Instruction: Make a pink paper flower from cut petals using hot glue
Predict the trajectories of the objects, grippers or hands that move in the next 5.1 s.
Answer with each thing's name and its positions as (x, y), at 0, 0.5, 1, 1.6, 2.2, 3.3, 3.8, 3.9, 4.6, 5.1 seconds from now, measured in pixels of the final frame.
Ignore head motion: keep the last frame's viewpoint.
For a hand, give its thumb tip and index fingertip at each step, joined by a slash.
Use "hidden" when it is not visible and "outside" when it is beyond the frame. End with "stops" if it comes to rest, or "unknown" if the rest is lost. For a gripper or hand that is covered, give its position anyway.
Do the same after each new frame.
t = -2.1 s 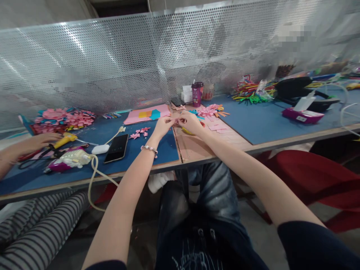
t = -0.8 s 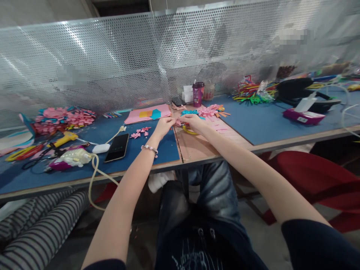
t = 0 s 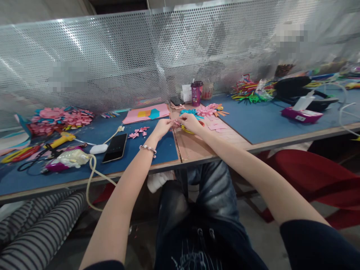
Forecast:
folded pink paper petal: hidden hidden hidden hidden hidden hidden hidden (149, 123) (162, 125) (167, 130)
right hand: (177, 120)/(178, 123) (177, 121)/(177, 124) (176, 122)/(179, 125) (177, 122)/(180, 124) (177, 122)/(177, 126) (177, 118)/(177, 120) (170, 120)/(172, 124) (170, 120)/(172, 124) (171, 119)/(172, 119) (171, 122)/(174, 123)

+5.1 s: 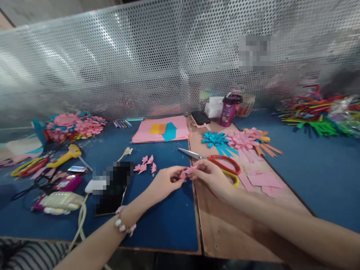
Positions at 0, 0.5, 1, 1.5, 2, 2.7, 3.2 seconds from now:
left hand: (186, 180)/(189, 169) (187, 179)/(191, 169) (193, 182)/(193, 178) (191, 184)/(191, 180) (188, 178)/(187, 179) (188, 176)/(191, 179) (188, 175)/(188, 177)
right hand: (191, 170)/(194, 169) (192, 170)/(193, 165) (197, 176)/(193, 173) (194, 173)/(191, 174) (193, 170)/(191, 171) (192, 171)/(193, 171) (191, 173)/(195, 176)

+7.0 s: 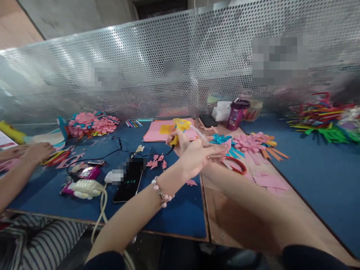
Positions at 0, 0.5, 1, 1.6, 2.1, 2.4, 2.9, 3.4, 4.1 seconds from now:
yellow hot glue gun: (181, 126) (200, 139) (203, 157) (204, 161) (205, 163) (206, 163) (205, 163) (204, 167) (201, 168)
folded pink paper petal: (227, 145) (161, 132) (170, 147) (174, 149) stops
left hand: (225, 144)/(219, 139) (163, 135)/(160, 132) (170, 148)/(167, 145) (171, 152)/(168, 150) (171, 152)/(165, 150) (172, 152)/(166, 151) (170, 153)/(165, 152) stops
right hand: (174, 141)/(176, 134) (191, 148)/(188, 146) (195, 164)/(190, 169) (194, 168)/(193, 175) (195, 170)/(199, 181) (195, 170)/(199, 181) (195, 169)/(201, 183) (195, 174)/(196, 177) (195, 173)/(195, 174)

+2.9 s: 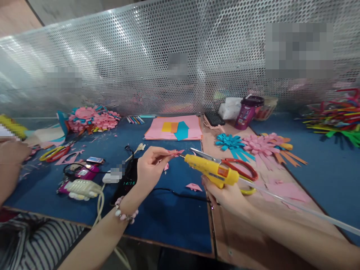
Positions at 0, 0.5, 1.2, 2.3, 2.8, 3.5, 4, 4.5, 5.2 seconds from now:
yellow hot glue gun: (213, 170) (211, 173) (206, 173) hidden (115, 143) stops
folded pink paper petal: (177, 153) (177, 153) (177, 153) (153, 139) (152, 142) (189, 168) (190, 171) (190, 170) (192, 172)
left hand: (173, 156)/(167, 154) (172, 157)/(170, 156) (174, 157)/(170, 156) (153, 144)/(145, 143) (152, 145)/(143, 144) (188, 169)/(181, 167) (188, 172)/(185, 172) (188, 172)/(185, 171) (191, 174)/(185, 173)
right hand: (200, 175)/(207, 190) (200, 180)/(201, 183) (201, 179)/(201, 180) unknown

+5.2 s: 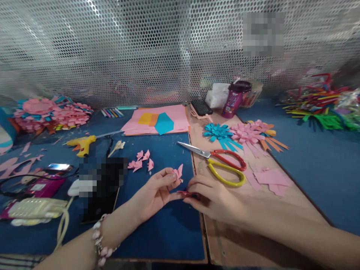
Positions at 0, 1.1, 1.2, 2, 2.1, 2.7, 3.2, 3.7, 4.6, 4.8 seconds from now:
folded pink paper petal: (186, 194) (184, 190) (184, 190) (195, 179) (198, 182) (195, 184) stops
folded pink paper petal: (179, 173) (178, 171) (177, 171) (183, 176) (186, 183) (187, 185) (187, 184) (187, 183) (184, 184) (184, 185)
left hand: (177, 175)/(172, 173) (174, 175)/(174, 173) (174, 174)/(173, 172) (181, 179)/(172, 176) (183, 183)/(174, 179) (185, 187)/(176, 181) (185, 186)/(176, 177) stops
right hand: (187, 198)/(188, 198) (191, 192)/(190, 195) (190, 192)/(190, 194) (203, 185)/(206, 193) (205, 188)/(209, 196) (200, 190)/(202, 197) (199, 188)/(199, 196) (191, 189)/(191, 189) (194, 189)/(192, 193) (191, 191)/(190, 189)

